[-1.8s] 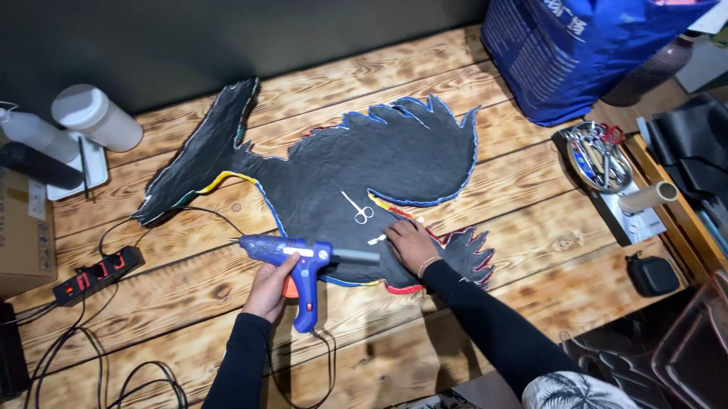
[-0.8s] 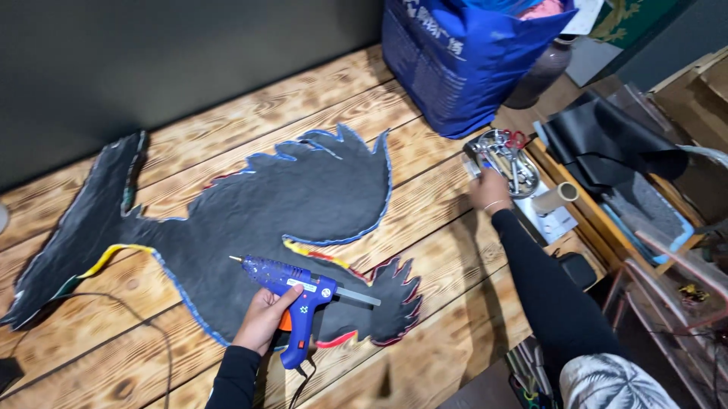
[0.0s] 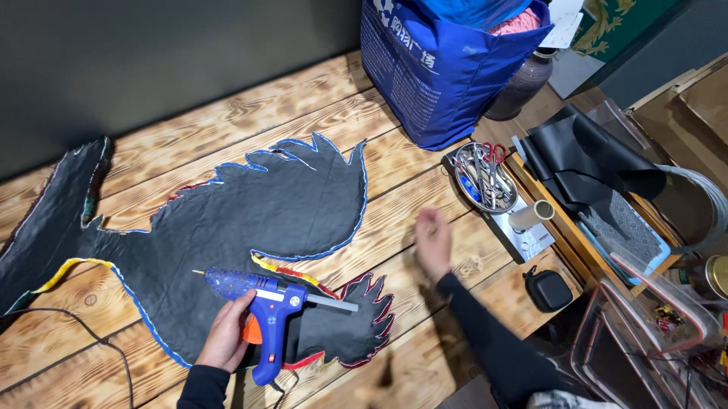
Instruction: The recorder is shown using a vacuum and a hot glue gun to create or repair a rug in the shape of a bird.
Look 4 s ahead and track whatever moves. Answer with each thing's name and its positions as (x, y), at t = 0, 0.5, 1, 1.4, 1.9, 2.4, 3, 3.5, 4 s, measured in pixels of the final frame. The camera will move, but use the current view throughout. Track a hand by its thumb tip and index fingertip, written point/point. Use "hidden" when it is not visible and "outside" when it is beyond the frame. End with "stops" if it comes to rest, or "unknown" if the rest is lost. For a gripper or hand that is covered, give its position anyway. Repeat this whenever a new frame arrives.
blue hot glue gun: (266, 301) (273, 327) (300, 346) (339, 360) (344, 336) (317, 319) (312, 322) (330, 313) (364, 334)
black-backed bird-shaped rug: (208, 244) (208, 244) (211, 246) (216, 247) (237, 247) stops
black glue gun power cord: (121, 352) (121, 352) (121, 352) (121, 352) (139, 403) outside outside outside outside
left hand: (249, 292)/(260, 294) (257, 323)/(267, 325) (168, 338)/(160, 345) (187, 335)/(186, 338) (200, 351)/(198, 359) outside outside (215, 380)/(186, 355) (275, 401)/(266, 356)
right hand: (419, 214)/(419, 212) (266, 349)/(263, 342) (299, 352)/(290, 354) (338, 372)/(325, 366) (349, 347)/(335, 341) (319, 327)/(307, 323) (312, 324)/(301, 322) (338, 313)/(321, 319) (373, 329)/(354, 339)

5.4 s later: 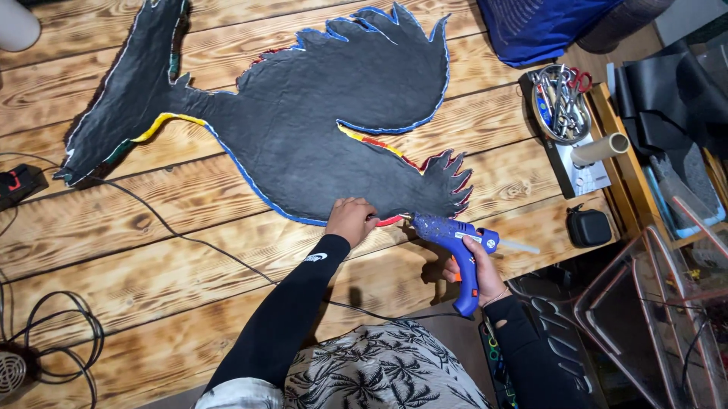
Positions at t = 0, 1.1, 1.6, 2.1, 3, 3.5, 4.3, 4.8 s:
blue hot glue gun: (456, 242) (467, 236) (432, 215) (390, 188) (397, 206) stops
left hand: (377, 220)/(374, 213) (380, 222)/(376, 213) (407, 221)/(413, 205) (360, 176)/(368, 174) (361, 180)/(370, 176) (373, 182)/(379, 176) (376, 184)/(380, 183) (373, 185)/(377, 192)
right hand: (468, 237)/(454, 253) (484, 230)/(455, 228) (470, 207)/(419, 211) (403, 235)/(393, 198) (403, 211)/(381, 222) (408, 204)/(394, 232) (412, 203)/(395, 236) (410, 204)/(384, 224)

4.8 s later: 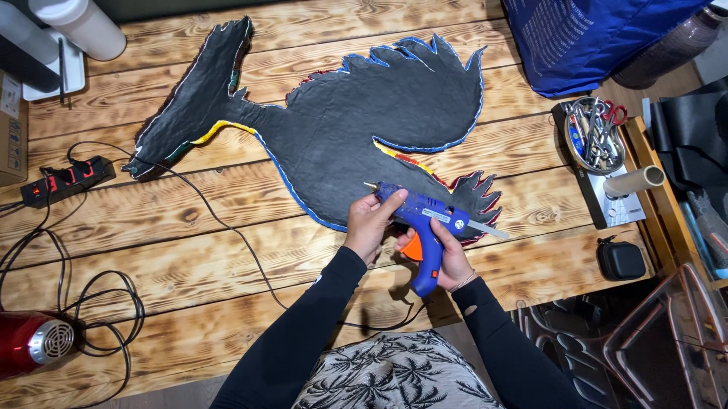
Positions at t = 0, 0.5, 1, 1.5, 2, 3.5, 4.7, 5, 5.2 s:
blue hot glue gun: (423, 220) (420, 220) (418, 221) (416, 218) (410, 213) (397, 211) (405, 215) stops
left hand: (402, 194)/(405, 201) (401, 196)/(404, 198) (396, 198)/(401, 192) (389, 194)/(396, 196) (379, 191)/(387, 187) (364, 189)/(373, 186) (379, 195)/(384, 186) stops
right hand: (436, 216)/(410, 234) (430, 219)/(414, 248) (436, 211)/(412, 240) (432, 213)/(405, 232) (429, 211)/(399, 226) (409, 209)/(387, 225) (422, 206)/(400, 240) (430, 209)/(391, 230) (421, 207)/(396, 239)

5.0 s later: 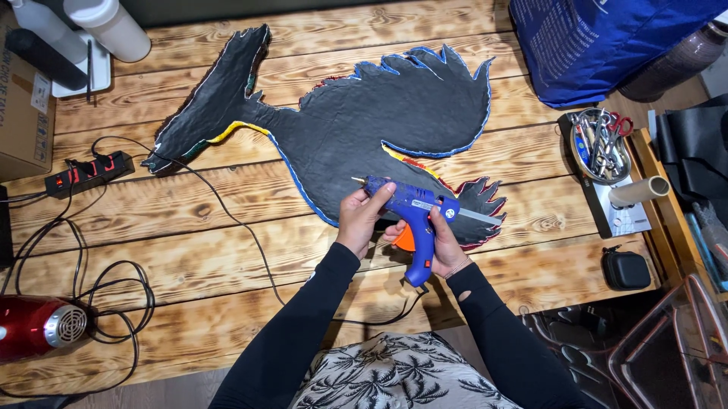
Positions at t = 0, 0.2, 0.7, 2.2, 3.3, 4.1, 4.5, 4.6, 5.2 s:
blue hot glue gun: (414, 209) (413, 210) (414, 211) (409, 206) (367, 160) (367, 156) stops
black-backed bird-shaped rug: (348, 135) (348, 135) (348, 135) (348, 135) (345, 136) (335, 152) (335, 151) (336, 149) (343, 135)
left hand: (388, 187)/(393, 184) (390, 188)/(394, 187) (386, 188)/(392, 183) (384, 191)/(391, 191) (337, 143)/(347, 145) stops
right hand: (439, 204)/(401, 225) (429, 203)/(405, 234) (432, 209)/(399, 225) (420, 210)/(394, 219) (490, 90)/(493, 85) (484, 58)/(492, 49) (485, 56)/(493, 49) (487, 53)/(494, 46) (470, 60)/(473, 48)

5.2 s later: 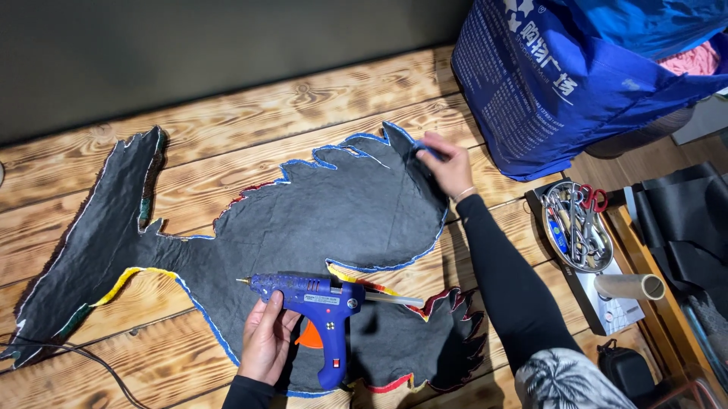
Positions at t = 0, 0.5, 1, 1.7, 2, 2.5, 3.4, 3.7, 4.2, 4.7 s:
blue hot glue gun: (316, 302) (315, 300) (315, 301) (315, 301) (315, 302) (314, 301) (334, 340) (372, 404) outside outside
left hand: (276, 294)/(288, 290) (274, 293)/(287, 290) (274, 293)/(288, 290) (274, 294)/(287, 291) (273, 295)/(286, 292) (272, 295)/(284, 291) (288, 336)/(302, 326) (332, 391)/(342, 377) outside/(368, 407) outside/(361, 398)
right hand: (419, 155)/(421, 141) (409, 167)/(405, 162) (407, 170)/(398, 158) (406, 180)/(397, 172) (414, 175)/(404, 158) (447, 122)/(435, 128) (402, 341)/(387, 325) outside outside outside

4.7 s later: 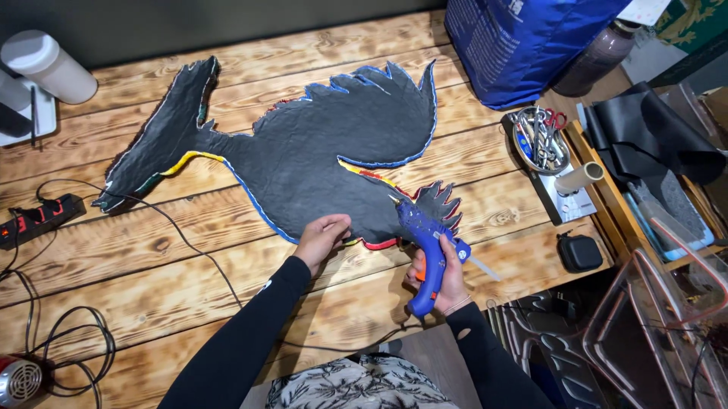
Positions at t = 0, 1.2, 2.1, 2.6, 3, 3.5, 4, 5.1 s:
blue hot glue gun: (432, 239) (445, 262) (445, 260) (447, 258) (448, 256) (445, 256) (444, 255) (442, 249)
left hand: (346, 222)/(349, 221) (380, 239)/(377, 236) (380, 241)/(377, 240) (388, 237)/(383, 236) (389, 234)/(387, 234) (373, 239)/(374, 231) (373, 242)/(373, 241) (380, 243)/(374, 244)
right hand: (446, 235)/(422, 257) (454, 262)/(433, 266) (451, 259)/(431, 264) (453, 259)/(433, 263) (455, 258)/(434, 262) (453, 255)/(431, 260) stops

